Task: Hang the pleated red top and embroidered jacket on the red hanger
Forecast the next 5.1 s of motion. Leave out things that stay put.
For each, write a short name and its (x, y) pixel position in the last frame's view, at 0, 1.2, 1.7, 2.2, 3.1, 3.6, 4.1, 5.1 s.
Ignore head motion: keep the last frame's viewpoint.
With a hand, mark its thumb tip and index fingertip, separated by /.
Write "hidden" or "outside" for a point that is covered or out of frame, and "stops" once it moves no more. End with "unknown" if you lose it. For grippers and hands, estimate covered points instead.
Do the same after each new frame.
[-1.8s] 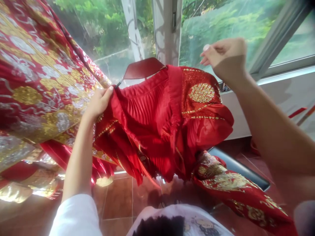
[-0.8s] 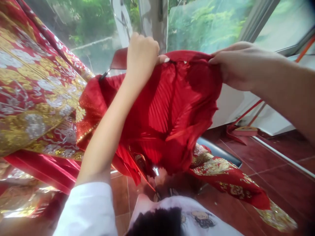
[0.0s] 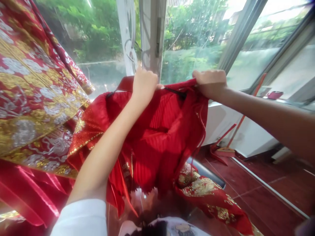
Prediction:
red clip hanger: (135, 85) (134, 85) (134, 85) (134, 85) (125, 83) (135, 84) (137, 83) (138, 83)
left hand: (162, 85)/(154, 88) (160, 84)/(153, 85) (161, 83)/(155, 84) (162, 82)/(155, 85) (154, 79)/(152, 74) (104, 106)/(101, 111) (104, 93)/(97, 109) (126, 145)/(126, 148)
right hand: (196, 85)/(197, 87) (186, 79)/(186, 75) (201, 92)/(206, 89) (176, 98)/(174, 89) (185, 94)/(192, 103) (151, 81)/(144, 81) (157, 89)/(151, 82) (165, 145)/(165, 135)

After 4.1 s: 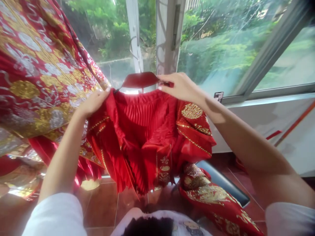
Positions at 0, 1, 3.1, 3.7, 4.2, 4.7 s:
pleated red garment with gold embroidery: (150, 134) (150, 130) (154, 127) (155, 125) (153, 124) (154, 127)
left hand: (111, 90)/(106, 104) (130, 137)/(129, 140) unknown
right hand: (161, 85)/(156, 78) (166, 141)/(168, 132) (177, 115)/(178, 106) (153, 148)/(153, 149) (152, 173)/(155, 183) (150, 163)/(154, 171)

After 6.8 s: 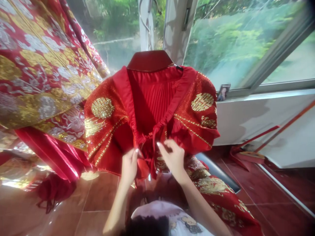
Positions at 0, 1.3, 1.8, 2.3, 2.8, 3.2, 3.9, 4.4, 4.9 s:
pleated red garment with gold embroidery: (153, 118) (156, 122) (154, 123) (156, 119) (153, 116) (153, 121) (155, 126) (154, 126) (154, 130)
left hand: (138, 149)/(140, 158) (152, 163)/(154, 164) (147, 147)/(144, 149) (146, 151)/(143, 153) (143, 150)/(147, 152) (139, 147)/(138, 150) (144, 122)/(142, 117) (148, 119)/(151, 118) (150, 115)/(143, 116)
right hand: (155, 144)/(157, 147) (150, 154)/(150, 163) (150, 157)/(148, 165) (148, 156)/(145, 162) (149, 155)/(147, 162) (165, 147)/(161, 140) (174, 123)/(170, 123) (166, 111)/(161, 112) (169, 103)/(168, 99)

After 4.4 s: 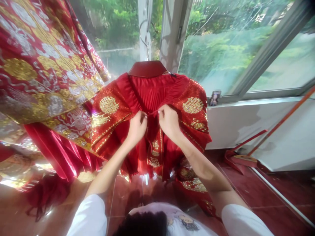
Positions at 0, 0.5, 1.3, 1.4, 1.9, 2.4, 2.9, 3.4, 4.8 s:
left hand: (146, 118)/(149, 117) (148, 113)/(142, 114) (136, 94)/(137, 97) (146, 96)/(146, 100) (150, 106)/(149, 108) (142, 101)/(138, 104) (142, 98)/(135, 97) (135, 125)/(136, 124) (137, 132)/(139, 136)
right hand: (162, 111)/(158, 112) (165, 104)/(163, 100) (159, 101)/(160, 72) (157, 97)/(162, 68) (154, 104)/(146, 87) (164, 96)/(164, 76) (161, 95)/(163, 87) (166, 116)/(162, 116) (149, 122)/(150, 126)

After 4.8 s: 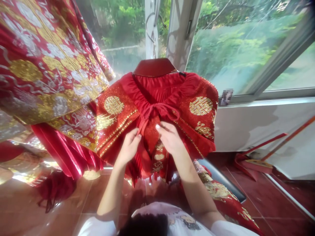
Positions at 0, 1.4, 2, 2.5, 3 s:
pleated red garment with gold embroidery: (155, 125) (155, 129) (151, 130) (155, 133) (162, 127)
red clip hanger: (155, 68) (155, 68) (155, 68) (155, 68) (166, 65)
left hand: (141, 134)/(143, 139) (124, 72)/(126, 76) (111, 89)/(115, 92) (120, 112)/(113, 103) (140, 109)/(135, 114)
right hand: (155, 125)/(155, 128) (146, 98)/(146, 100) (132, 91)/(143, 96) (129, 74)/(131, 78) (130, 73)/(137, 80)

